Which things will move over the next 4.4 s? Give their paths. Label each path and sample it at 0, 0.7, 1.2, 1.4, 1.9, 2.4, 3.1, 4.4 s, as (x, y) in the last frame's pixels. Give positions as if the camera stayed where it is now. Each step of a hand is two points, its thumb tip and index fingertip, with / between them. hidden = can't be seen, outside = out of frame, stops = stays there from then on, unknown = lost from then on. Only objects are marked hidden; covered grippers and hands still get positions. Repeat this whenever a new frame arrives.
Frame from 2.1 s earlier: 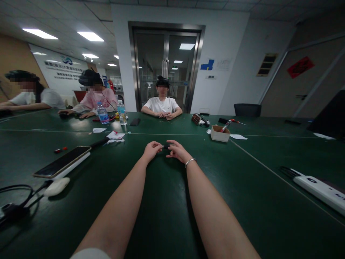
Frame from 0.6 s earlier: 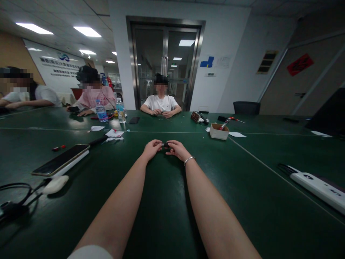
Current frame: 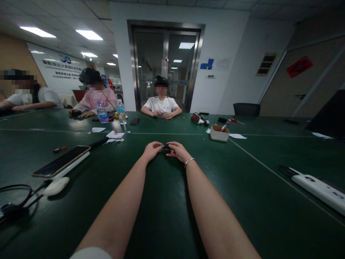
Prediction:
left hand: (163, 147)/(162, 145) (163, 146)/(162, 145) (163, 147)/(162, 145) (163, 147)/(162, 145) (163, 147)/(162, 146) (161, 143)/(160, 147) (161, 144)/(160, 148) (161, 143)/(159, 151)

